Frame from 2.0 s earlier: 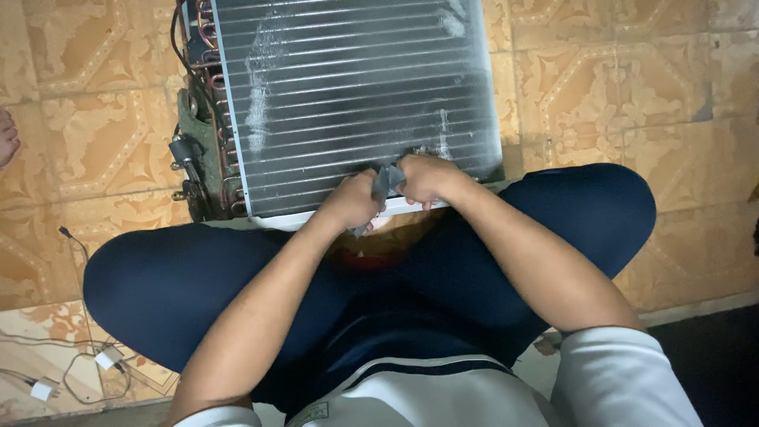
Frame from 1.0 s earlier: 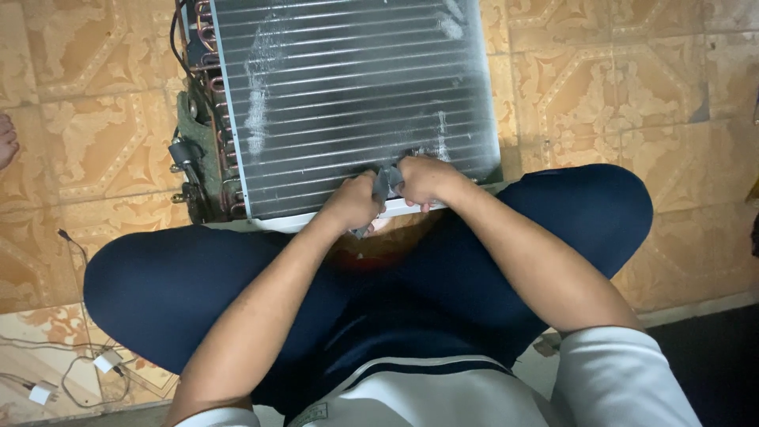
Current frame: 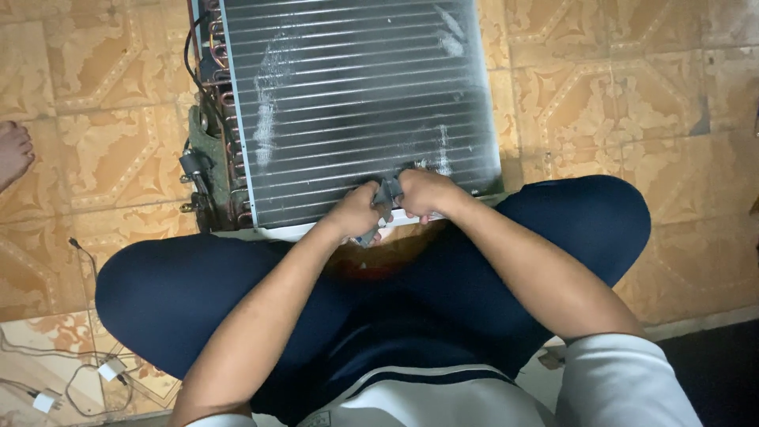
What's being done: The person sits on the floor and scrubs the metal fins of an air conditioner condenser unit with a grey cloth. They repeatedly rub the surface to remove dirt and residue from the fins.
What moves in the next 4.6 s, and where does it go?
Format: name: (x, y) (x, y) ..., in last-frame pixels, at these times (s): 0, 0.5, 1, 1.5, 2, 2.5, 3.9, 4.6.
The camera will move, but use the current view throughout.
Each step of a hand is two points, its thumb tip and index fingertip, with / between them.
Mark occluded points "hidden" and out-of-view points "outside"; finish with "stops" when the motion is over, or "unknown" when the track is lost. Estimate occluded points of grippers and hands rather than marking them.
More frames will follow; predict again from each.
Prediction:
left hand: (384, 209)/(386, 203) (377, 210)/(381, 200) (381, 214)/(383, 206) (387, 224)/(378, 209) (387, 213)/(387, 210) (376, 203)/(379, 202) (378, 217)/(383, 215) (378, 214)/(384, 208)
right hand: (405, 204)/(414, 218) (409, 200)/(414, 214) (407, 201)/(416, 214) (411, 205)/(413, 214) (402, 204)/(410, 216) (404, 197)/(412, 201) (406, 205)/(415, 219) (407, 206)/(413, 219)

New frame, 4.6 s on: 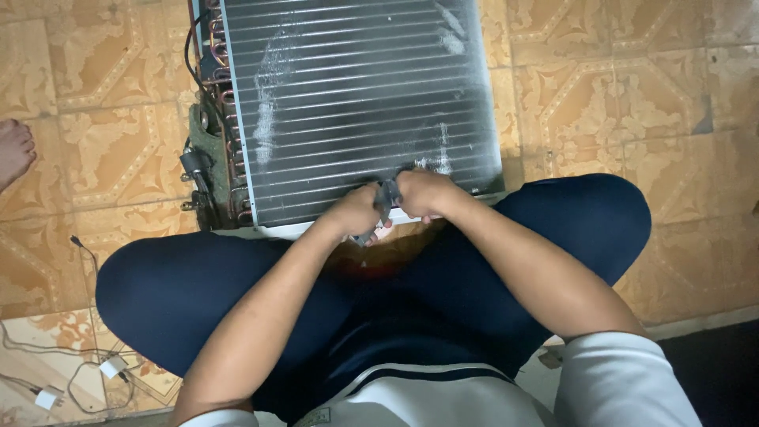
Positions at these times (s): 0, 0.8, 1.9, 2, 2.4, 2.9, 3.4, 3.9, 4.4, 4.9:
right hand: (409, 204)/(415, 218) (412, 206)/(418, 217) (411, 203)/(418, 215) (411, 201)/(417, 214) (413, 205)/(415, 219) (403, 194)/(405, 188) (407, 203)/(418, 217) stops

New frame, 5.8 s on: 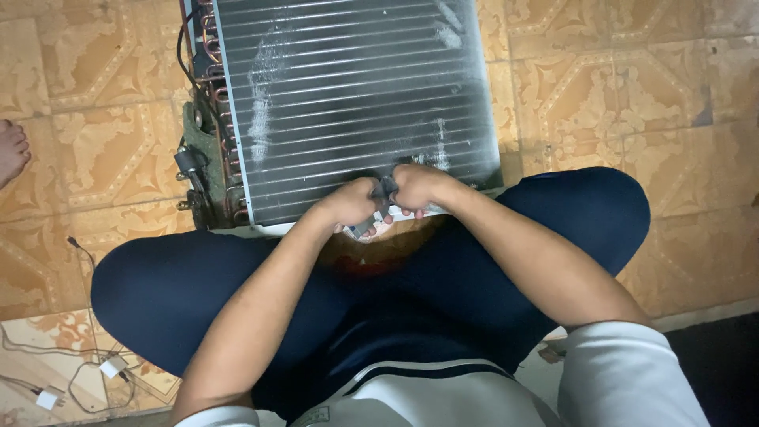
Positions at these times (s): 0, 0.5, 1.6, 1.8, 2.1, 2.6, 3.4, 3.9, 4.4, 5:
left hand: (383, 205)/(382, 208) (387, 209)/(388, 215) (374, 201)/(376, 202) (372, 206)/(378, 205) (374, 212)/(381, 218) (375, 214)/(382, 218) (378, 210)/(384, 215) (383, 207)/(386, 202) (359, 200)/(373, 197) (380, 211)/(384, 216)

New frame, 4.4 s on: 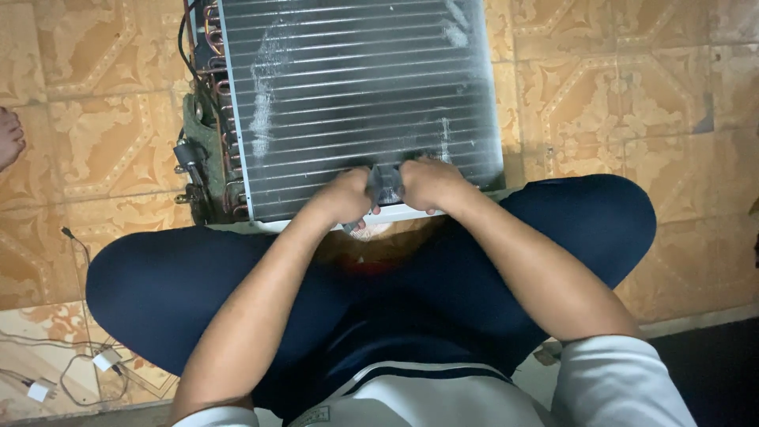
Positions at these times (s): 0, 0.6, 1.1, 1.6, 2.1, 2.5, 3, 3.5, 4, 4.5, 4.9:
left hand: (363, 197)/(376, 194) (384, 209)/(387, 214) (383, 203)/(386, 205) (378, 206)/(386, 208) (380, 209)/(386, 217) (379, 211)/(385, 220) (376, 211)/(386, 210) (379, 204)/(387, 211) (383, 200)/(387, 196) (384, 190)/(386, 181) (372, 199)/(383, 198)
right hand: (411, 195)/(416, 202) (415, 195)/(418, 205) (414, 197)/(418, 210) (416, 196)/(419, 207) (412, 195)/(416, 209) (412, 195)/(416, 208) (412, 196)/(415, 208) (412, 196)/(416, 211) (404, 192)/(408, 190) (406, 185)/(409, 180) (409, 192)/(418, 200)

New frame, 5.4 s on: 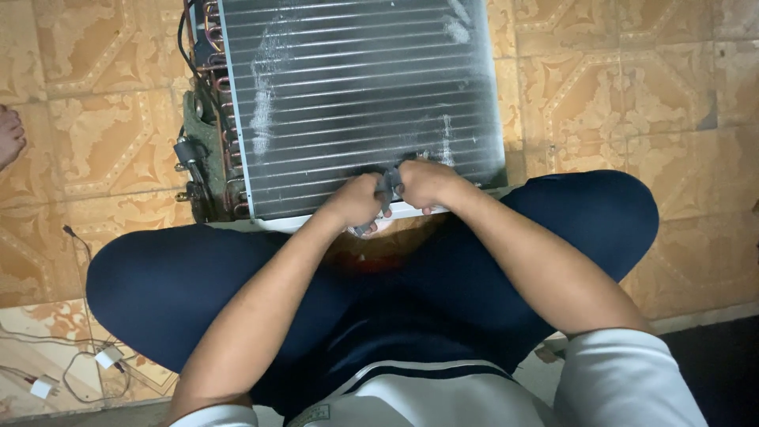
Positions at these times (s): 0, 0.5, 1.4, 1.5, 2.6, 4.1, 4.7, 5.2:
left hand: (380, 197)/(386, 198) (378, 187)/(384, 184) (379, 205)/(386, 206) (381, 207)/(387, 213) (380, 187)/(386, 181) (388, 195)/(394, 196) (378, 197)/(386, 201) (375, 202)/(384, 203)
right hand: (405, 195)/(417, 209) (406, 185)/(413, 184) (413, 201)/(421, 213) (413, 203)/(420, 217) (406, 185)/(414, 194) (406, 195)/(413, 209) (410, 191)/(421, 205) (414, 196)/(420, 210)

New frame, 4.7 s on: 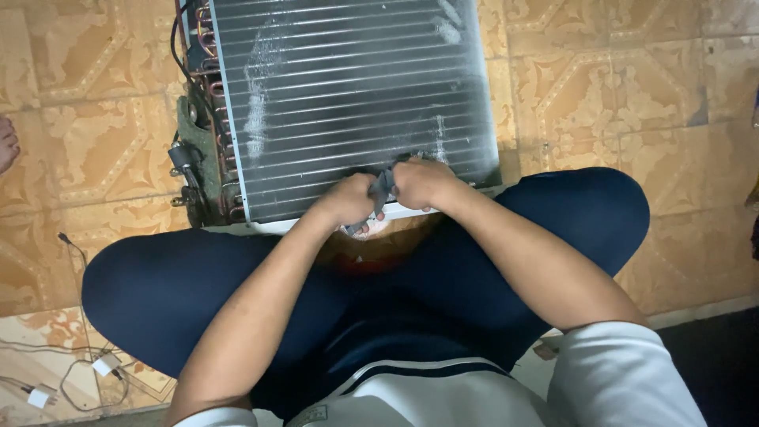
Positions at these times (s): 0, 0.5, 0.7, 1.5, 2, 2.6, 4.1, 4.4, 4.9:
left hand: (373, 197)/(381, 201) (370, 203)/(379, 203) (369, 205)/(379, 203) (370, 201)/(376, 201) (372, 200)/(378, 202) (372, 205)/(381, 206) (375, 201)/(387, 200) (371, 188)/(384, 185) (368, 198)/(380, 196)
right hand: (404, 191)/(416, 205) (409, 196)/(415, 210) (408, 196)/(413, 208) (408, 195)/(411, 206) (410, 196)/(412, 207) (408, 198)/(413, 210) (396, 196)/(410, 209) (396, 183)/(404, 188) (400, 196)/(412, 209)

